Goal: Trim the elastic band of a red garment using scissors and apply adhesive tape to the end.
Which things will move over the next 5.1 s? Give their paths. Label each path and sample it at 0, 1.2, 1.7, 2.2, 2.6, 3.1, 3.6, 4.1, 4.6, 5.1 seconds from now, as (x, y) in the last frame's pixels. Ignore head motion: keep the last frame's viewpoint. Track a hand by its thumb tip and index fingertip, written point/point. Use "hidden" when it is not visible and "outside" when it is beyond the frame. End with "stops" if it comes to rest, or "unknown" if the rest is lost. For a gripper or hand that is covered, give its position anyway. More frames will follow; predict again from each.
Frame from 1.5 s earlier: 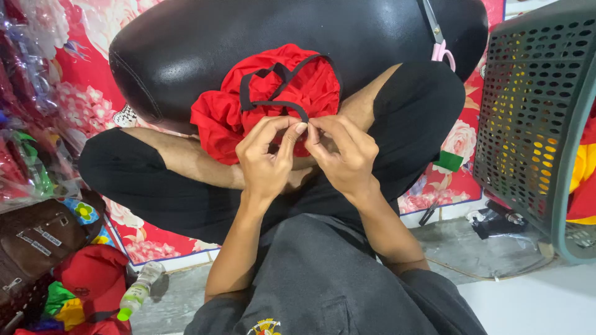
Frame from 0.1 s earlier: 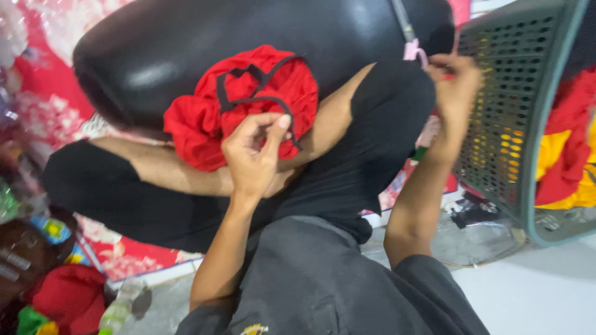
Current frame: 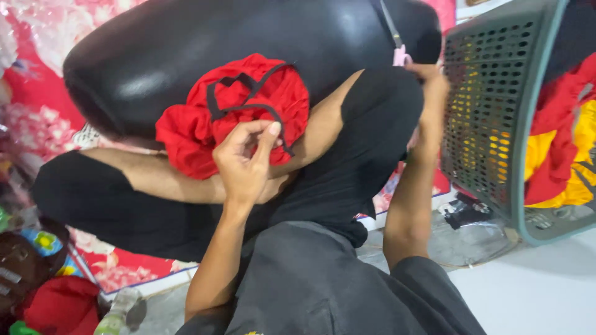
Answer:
pink-handled scissors: (398, 43) (313, 150) (313, 150) (313, 150) (313, 150) (314, 150) (316, 149) (313, 150) (316, 147) (345, 142)
left hand: (274, 127)/(273, 128) (270, 118)/(268, 116) (270, 118)/(270, 115) (270, 119)/(268, 116) (268, 118)/(266, 116) (268, 117)/(266, 115) (267, 117)/(266, 114) (264, 117)/(266, 114) (265, 118)/(266, 116) (260, 121)/(261, 117)
right hand: (403, 69)/(405, 65) (308, 180)/(324, 163) (308, 175)/(323, 166) (311, 175)/(325, 166) (312, 176)/(326, 168) (313, 174)/(326, 169) (312, 174)/(326, 167) (313, 175)/(325, 169) (313, 173)/(326, 167) (325, 170)/(341, 158)

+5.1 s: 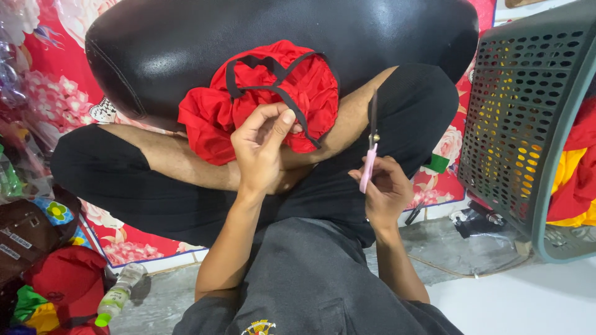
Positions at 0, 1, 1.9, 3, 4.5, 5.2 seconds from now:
pink-handled scissors: (373, 143) (343, 152) (344, 150) (346, 150) (337, 99) (353, 76)
left hand: (290, 114)/(291, 110) (294, 117)/(292, 116) (295, 115)/(292, 112) (295, 114)/(294, 111) (311, 119)/(312, 122) (310, 120)/(308, 118)
right hand: (348, 169)/(366, 159) (341, 175)/(354, 170) (342, 174)/(356, 167) (339, 172)/(355, 169) (322, 123)/(338, 113) (316, 115)/(336, 103)

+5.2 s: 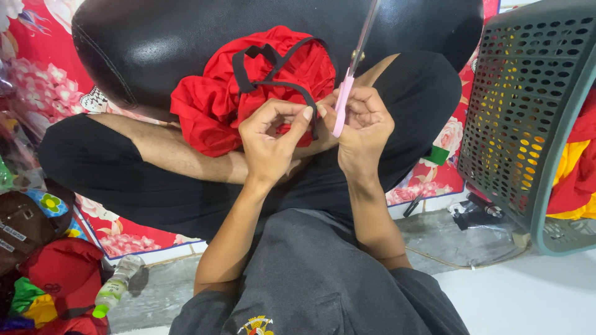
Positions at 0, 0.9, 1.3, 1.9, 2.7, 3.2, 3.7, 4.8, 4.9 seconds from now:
red garment with black elastic trim: (254, 87) (254, 85) (253, 85) (254, 85) (255, 84) (257, 85) (266, 85) (260, 88) (261, 88)
pink-handled scissors: (354, 62) (346, 67) (332, 73) (343, 59) (358, 69) (329, 65) (331, 56) (318, 53) (321, 52)
left hand: (309, 109)/(306, 108) (308, 107)/(304, 104) (307, 108)/(305, 110) (306, 113)/(305, 110) (305, 106)/(303, 103) (300, 106)/(293, 103) (305, 108)/(309, 84) (301, 100)/(301, 98) (302, 98)/(302, 96)
right hand: (315, 105)/(336, 92) (309, 105)/(332, 92) (318, 107)/(336, 95) (313, 105)/(331, 89) (313, 116)/(338, 99) (300, 111)/(322, 94) (311, 111)/(333, 90) (309, 111)/(326, 85) (309, 109)/(326, 85)

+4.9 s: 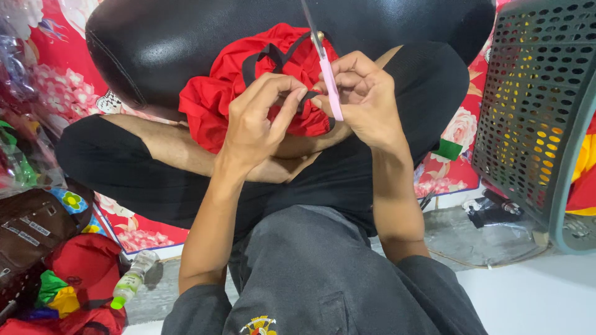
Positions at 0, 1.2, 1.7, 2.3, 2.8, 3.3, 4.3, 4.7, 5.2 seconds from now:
pink-handled scissors: (319, 44) (322, 47) (341, 44) (397, 89) (395, 87) (393, 89) (406, 84) (510, 27) (537, 23)
left hand: (300, 91)/(300, 89) (302, 100)/(300, 102) (308, 92)/(304, 91) (310, 95)/(307, 94) (311, 99)/(309, 95) (311, 103)/(309, 100) (148, 152)/(160, 146) (76, 229)/(30, 240) (324, 141)/(299, 127)
right hand: (310, 103)/(326, 77) (313, 104)/(328, 83) (327, 106)/(346, 78) (445, 112)/(436, 97) (445, 103)/(433, 92) (449, 100)/(433, 88) (443, 116)/(439, 95) (471, 75)/(508, 63) (499, 54)/(515, 58)

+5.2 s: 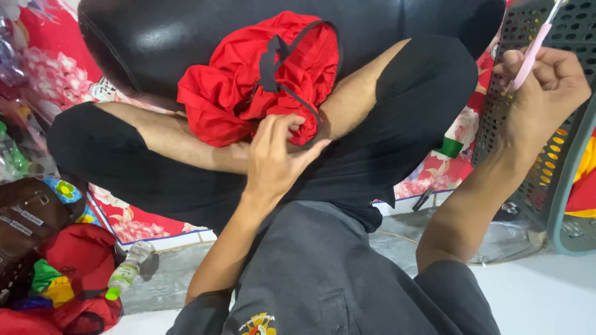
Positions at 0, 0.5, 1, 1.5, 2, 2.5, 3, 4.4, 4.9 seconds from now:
pink-handled scissors: (548, 20) (524, 27) (516, 24) (461, 1) (442, 2) outside (424, 45) (349, 69) (349, 68)
left hand: (326, 138)/(300, 122) (316, 138)/(304, 117) (311, 143)/(296, 117) (290, 143)/(277, 139) (286, 143)/(277, 135) (286, 103)/(263, 119) (299, 114)/(273, 96) (282, 109)/(272, 112) (281, 109)/(272, 110)
right hand: (507, 52)/(524, 57) (487, 57)/(504, 64) (481, 57)/(498, 60) (467, 29)/(474, 12) (448, 23)/(458, 17) (475, 22)/(498, 14) (375, 99)/(398, 86) (308, 113)/(337, 98) (308, 113)/(338, 97)

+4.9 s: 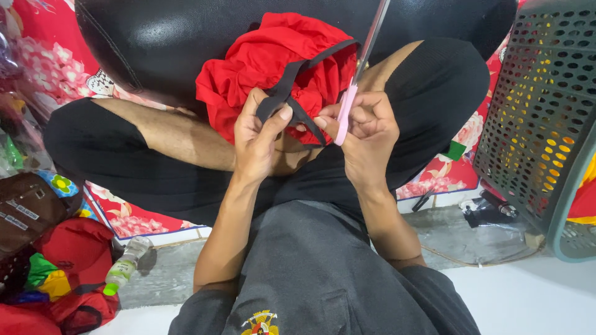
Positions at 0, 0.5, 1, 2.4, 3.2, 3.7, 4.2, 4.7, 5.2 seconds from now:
pink-handled scissors: (359, 72) (361, 68) (367, 66) (361, 145) (371, 140) (363, 149) stops
left hand: (286, 111)/(276, 111) (303, 114)/(289, 112) (309, 111)/(290, 112) (304, 106)/(290, 115) (307, 107)/(294, 117) (299, 105)/(286, 110) (309, 105)/(291, 117) stops
right hand: (314, 116)/(346, 101) (319, 113)/(349, 100) (322, 110)/(351, 98) (364, 175)/(376, 159) (371, 173)/(381, 158) (363, 179)/(378, 162) (361, 179)/(376, 164) (360, 176)/(377, 162) (361, 173)/(377, 163)

